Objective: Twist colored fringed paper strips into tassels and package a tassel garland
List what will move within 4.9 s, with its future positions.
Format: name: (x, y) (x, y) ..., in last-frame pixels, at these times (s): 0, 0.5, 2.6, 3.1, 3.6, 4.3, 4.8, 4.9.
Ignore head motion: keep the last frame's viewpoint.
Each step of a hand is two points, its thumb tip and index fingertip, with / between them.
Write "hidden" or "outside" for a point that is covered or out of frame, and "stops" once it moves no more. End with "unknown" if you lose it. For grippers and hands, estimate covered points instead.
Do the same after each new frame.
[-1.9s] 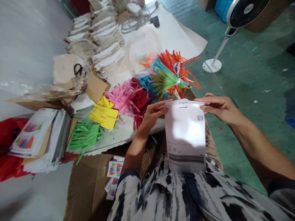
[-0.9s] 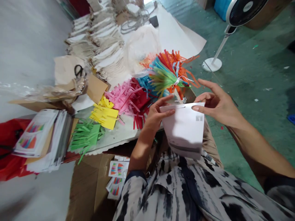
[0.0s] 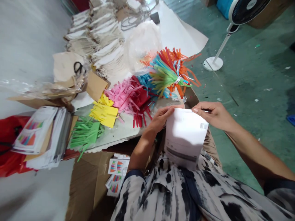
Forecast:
white printed tassel garland package: (185, 138) (185, 138) (187, 137) (187, 137) (187, 138) (160, 149) (127, 141) (123, 139)
left hand: (176, 109)/(181, 112) (183, 106)/(186, 110) (189, 130)/(188, 112) (188, 131)/(187, 112) (186, 115)/(182, 117) (144, 129)/(146, 127) (105, 126)/(112, 122) (103, 126)/(111, 122)
right hand: (191, 112)/(193, 116) (187, 120)/(189, 117) unknown

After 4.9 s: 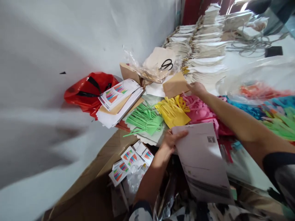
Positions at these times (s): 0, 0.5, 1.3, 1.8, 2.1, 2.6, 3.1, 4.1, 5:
white printed tassel garland package: (203, 162) (213, 156) outside outside outside outside outside outside outside
tan glossy sticker backing sheet: (176, 85) (208, 76) outside outside outside outside outside outside outside
left hand: (190, 132)/(186, 129) (204, 128)/(198, 116) outside outside outside outside outside outside outside
right hand: (187, 87)/(188, 88) (241, 76)/(235, 79) outside outside outside outside outside outside outside

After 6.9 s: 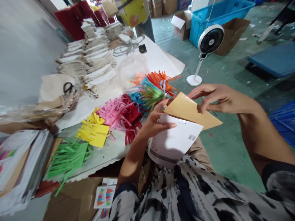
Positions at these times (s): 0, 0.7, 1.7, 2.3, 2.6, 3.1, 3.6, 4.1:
white printed tassel garland package: (173, 140) (176, 136) (179, 136) (177, 136) (180, 137) stops
tan glossy sticker backing sheet: (191, 112) (188, 106) (185, 106) (185, 107) (187, 109) (189, 112) stops
left hand: (178, 125)/(175, 122) (176, 117)/(174, 115) (175, 118)/(171, 117) (175, 120)/(171, 118) (177, 122)/(173, 115) (176, 123)/(173, 121) (179, 123)/(175, 122) (181, 123)/(178, 123)
right hand: (199, 108)/(202, 115) (201, 100)/(198, 94) (196, 105)/(193, 91) (197, 103)/(196, 95) (197, 105)/(195, 100) (196, 107)/(195, 104) (196, 107)/(197, 106) (193, 111)/(191, 105)

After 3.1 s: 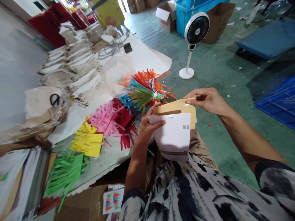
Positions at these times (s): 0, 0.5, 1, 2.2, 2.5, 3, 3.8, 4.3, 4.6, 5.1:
white printed tassel garland package: (172, 136) (173, 137) (174, 136) (175, 134) (175, 135) (176, 135) (173, 134) (174, 134) (175, 135) (163, 131)
tan glossy sticker backing sheet: (179, 110) (181, 111) (180, 111) (176, 109) (176, 110) (174, 109) (179, 109) (180, 110) (181, 110) (175, 103)
left hand: (167, 122)/(164, 120) (170, 122)/(167, 121) (173, 122)/(170, 121) (172, 121)/(170, 117) (173, 121)/(172, 116) (174, 121)/(172, 115) (168, 121)/(164, 119) (170, 121)/(168, 119) (174, 122)/(172, 118) (163, 113)/(160, 111)
right hand: (185, 104)/(184, 100) (185, 103)/(187, 102) (183, 108)/(180, 102) (181, 107)/(182, 105) (180, 107)/(178, 106) (180, 106)/(179, 104) (186, 105)/(189, 105) (188, 106)/(189, 105) (187, 109)/(189, 110) (184, 103)/(183, 97)

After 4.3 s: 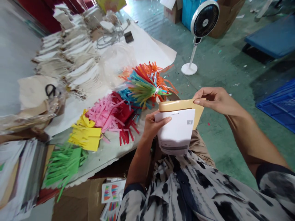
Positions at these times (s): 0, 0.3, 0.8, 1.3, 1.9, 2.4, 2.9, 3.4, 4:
white printed tassel garland package: (175, 131) (176, 133) (164, 129) (171, 132) (180, 134) stops
tan glossy sticker backing sheet: (183, 107) (184, 107) (179, 99) (187, 98) (201, 106) (196, 106) (194, 107) (187, 105) (192, 105)
left hand: (172, 118)/(169, 115) (176, 119)/(173, 115) (165, 109)/(161, 108) (167, 112)/(164, 109) (186, 114)/(182, 110) (185, 115)/(181, 112) (184, 116)/(180, 114) (183, 116)/(179, 113) (182, 120)/(180, 115)
right hand: (192, 103)/(193, 102) (191, 107)/(192, 107) (189, 100)/(187, 93) (197, 83)/(198, 83) (196, 97)/(190, 91) (195, 104)/(191, 99) (195, 106)/(191, 98) (191, 105)/(190, 104) (190, 97)/(187, 88)

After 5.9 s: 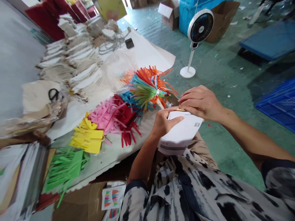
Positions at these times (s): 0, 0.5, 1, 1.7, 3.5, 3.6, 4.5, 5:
white printed tassel garland package: (179, 132) (170, 125) (168, 125) (169, 125) (125, 140) (125, 140) (133, 116) (178, 144)
tan glossy sticker backing sheet: (177, 109) (169, 92) (174, 90) (174, 91) (95, 116) stops
left hand: (184, 117)/(184, 112) (167, 106)/(164, 105) (165, 105)/(163, 104) (167, 105)/(166, 105) (85, 150)/(89, 147) (87, 147)/(90, 142) (127, 131)/(126, 128) (151, 142)/(157, 134)
right hand: (181, 108)/(178, 108) (174, 96)/(176, 94) (166, 109)/(169, 109) (169, 107)/(169, 107) unknown

